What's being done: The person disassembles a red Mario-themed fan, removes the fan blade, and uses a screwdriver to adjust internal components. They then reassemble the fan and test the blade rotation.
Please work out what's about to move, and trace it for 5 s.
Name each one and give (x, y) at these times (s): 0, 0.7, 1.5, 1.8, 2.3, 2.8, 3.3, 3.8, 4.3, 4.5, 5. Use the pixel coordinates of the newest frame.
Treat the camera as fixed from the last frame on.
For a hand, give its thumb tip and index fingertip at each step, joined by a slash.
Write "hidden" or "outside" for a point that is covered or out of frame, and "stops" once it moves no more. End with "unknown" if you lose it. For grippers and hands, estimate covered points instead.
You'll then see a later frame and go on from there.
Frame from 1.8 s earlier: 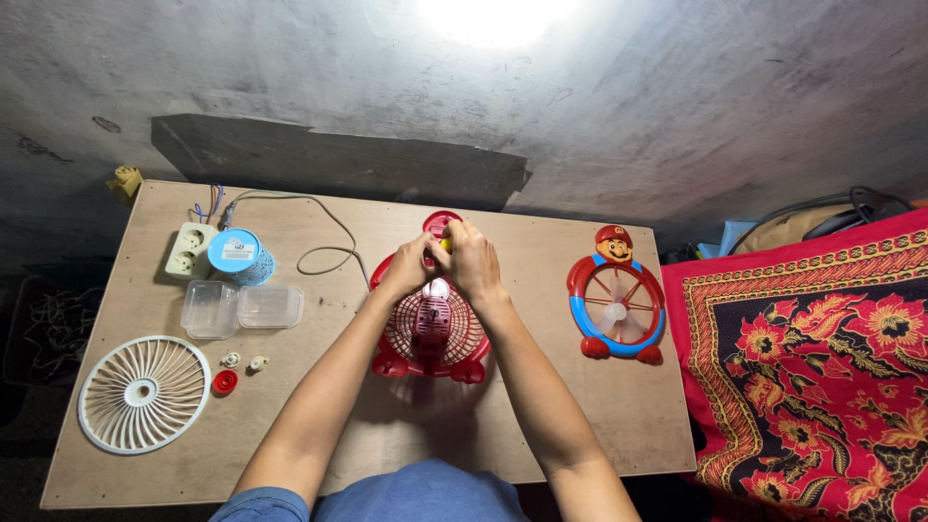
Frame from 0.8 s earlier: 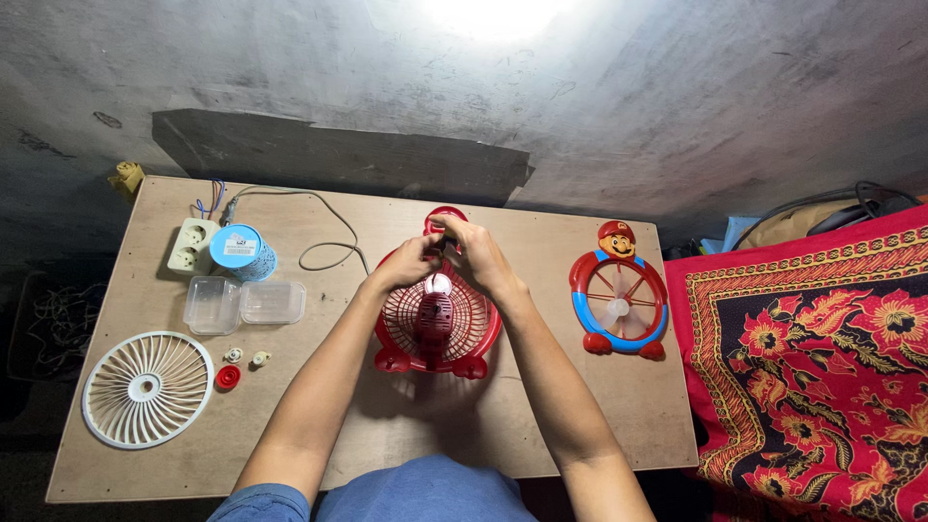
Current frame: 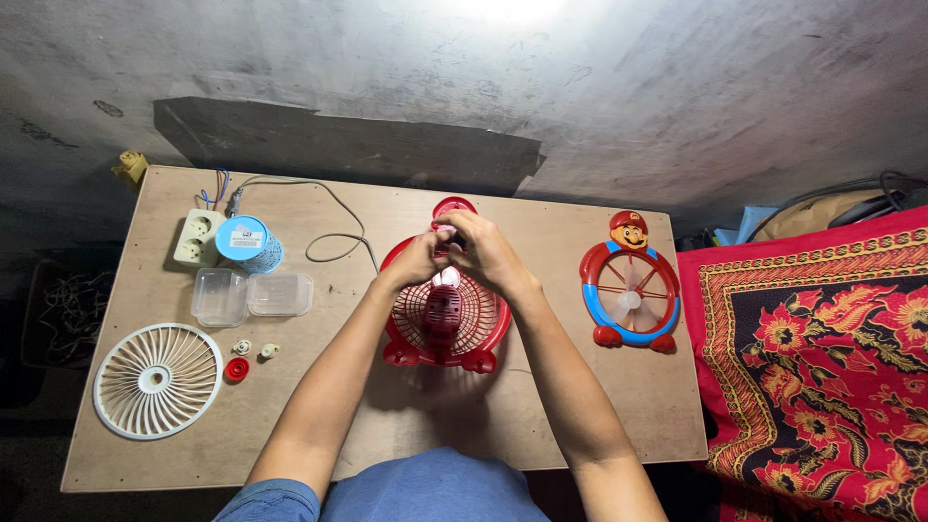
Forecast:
left hand: (453, 260)/(458, 236) (457, 269)/(461, 262) (463, 264)/(455, 228) (448, 250)/(457, 233) (465, 260)/(460, 223) (461, 253)/(453, 236) (455, 252)/(463, 237) (464, 262)/(458, 224) (455, 253)/(452, 241) (468, 263)/(462, 224) (457, 246)/(456, 236)
right hand: (452, 248)/(438, 222) (452, 261)/(444, 236) (452, 236)/(456, 220) (450, 241)/(448, 214) (461, 239)/(457, 204) (444, 232)/(470, 223) (456, 243)/(454, 205) (452, 235)/(455, 213) (445, 232)/(472, 222) stops

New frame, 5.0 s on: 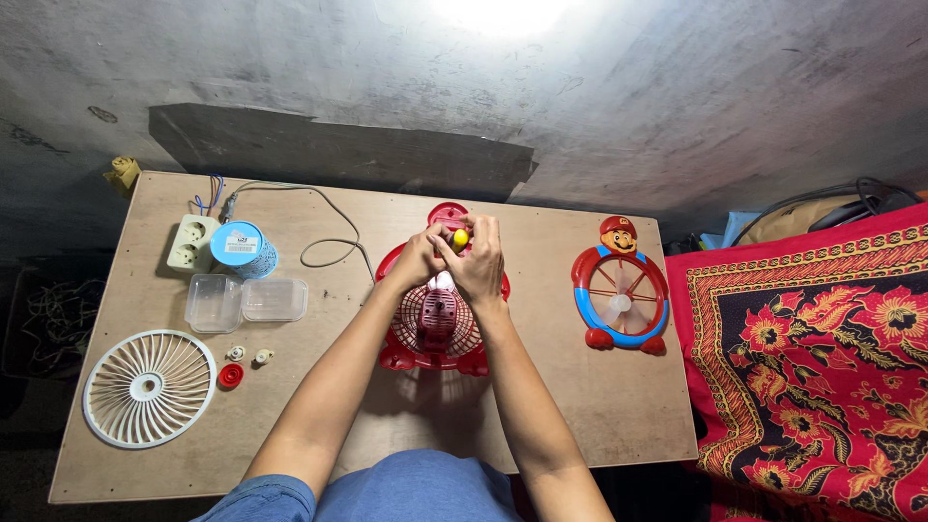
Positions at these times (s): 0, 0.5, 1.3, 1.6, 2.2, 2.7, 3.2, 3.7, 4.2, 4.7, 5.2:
yellow-capped screwdriver: (460, 241) (456, 235) (456, 238) (461, 237) (463, 244) (461, 240) (461, 241) (487, 227) (486, 241) (478, 248) (468, 257)
left hand: (449, 250)/(448, 240) (450, 253)/(458, 236) (443, 260)/(449, 249) (452, 260)/(453, 239) (455, 260)/(453, 248) (454, 264)/(457, 253) (452, 261)/(444, 239) (447, 274)/(457, 250) (462, 280)/(463, 272) (457, 284)/(457, 278) (456, 277)/(459, 247)
right hand: (433, 237)/(463, 218) (445, 240)/(454, 206) (440, 242)/(458, 213) (445, 236)/(462, 220) (439, 232)/(463, 228) (451, 243)/(461, 201) (444, 241)/(464, 228) (477, 226)/(491, 208) (474, 243)/(485, 223) (464, 248)/(475, 228) (466, 250)/(465, 229)

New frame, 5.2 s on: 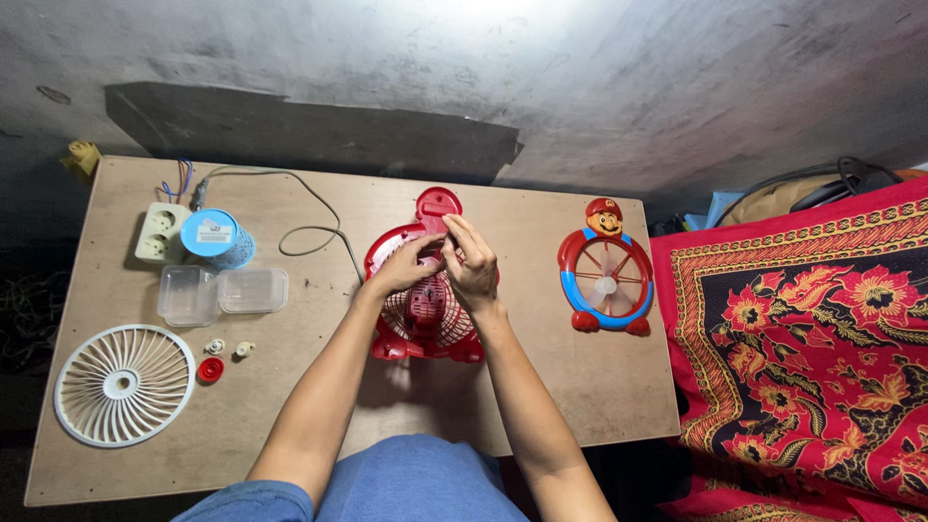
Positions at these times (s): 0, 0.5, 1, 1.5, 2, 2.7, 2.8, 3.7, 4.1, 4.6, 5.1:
left hand: (440, 264)/(442, 233) (439, 250)/(434, 233) (439, 261)/(446, 219) (452, 256)/(447, 228) (442, 251)/(441, 228) (445, 255)/(440, 230) (449, 255)/(441, 229) (449, 255)/(453, 216) (447, 250)/(443, 226) (441, 250)/(442, 238) (447, 255)/(450, 215)

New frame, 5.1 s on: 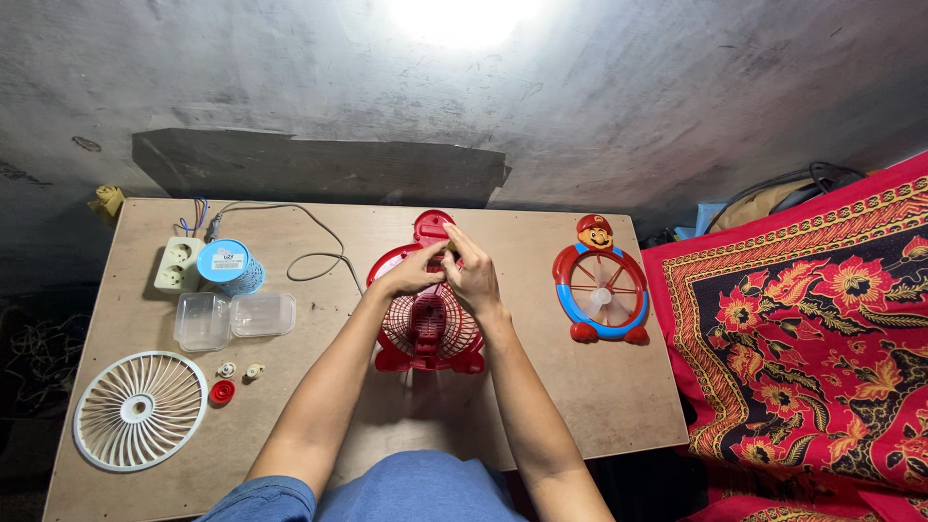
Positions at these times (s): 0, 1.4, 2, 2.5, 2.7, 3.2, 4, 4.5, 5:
right hand: (450, 255)/(449, 227) (453, 249)/(452, 232) (444, 246)/(454, 235) (440, 245)/(459, 226) (445, 246)/(463, 239) (444, 247)/(463, 230) (448, 247)/(467, 226) (453, 259)/(450, 238) (447, 251)/(466, 231)

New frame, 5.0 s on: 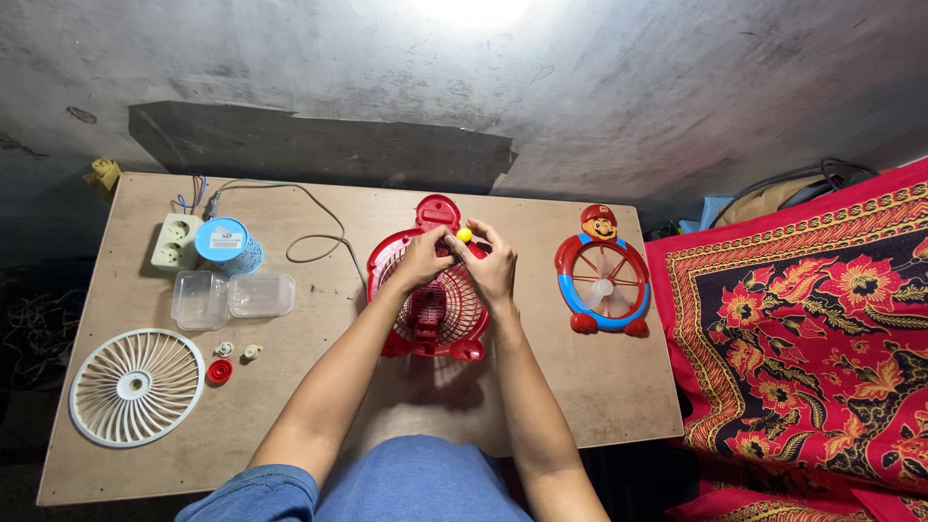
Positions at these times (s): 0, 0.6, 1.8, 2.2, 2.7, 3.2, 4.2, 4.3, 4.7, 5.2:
yellow-capped screwdriver: (463, 236) (469, 238) (468, 263) (462, 274) (452, 276) (449, 270) (454, 267) (452, 267) (449, 267) (447, 258)
left hand: (452, 257)/(450, 243) (426, 321)/(430, 278) (441, 300)/(439, 291) (438, 304)/(438, 293) (445, 296)/(454, 259) (446, 283)/(436, 271) (446, 284)/(443, 265) (451, 281)/(444, 261) (447, 283)/(456, 264) (447, 276)/(443, 252)
right hand: (451, 238)/(470, 218) (464, 241)/(474, 224) (465, 268)/(473, 248) (448, 277)/(466, 259) (454, 288)/(453, 262) (443, 280)/(469, 260) (441, 270)/(458, 257) (446, 269)/(457, 254) (448, 277)/(446, 252) (449, 266)/(458, 252)

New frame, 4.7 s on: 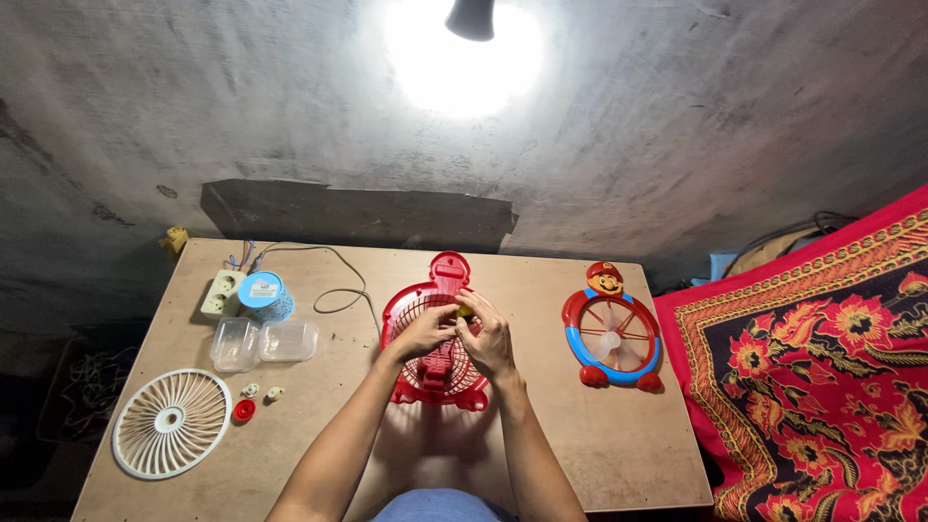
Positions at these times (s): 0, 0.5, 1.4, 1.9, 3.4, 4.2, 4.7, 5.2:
right hand: (460, 319)/(459, 295) (461, 308)/(469, 296) (466, 312)/(463, 299) (451, 305)/(470, 291) (457, 304)/(474, 288) (457, 299)/(477, 282) (462, 314)/(456, 290) (459, 305)/(465, 294)

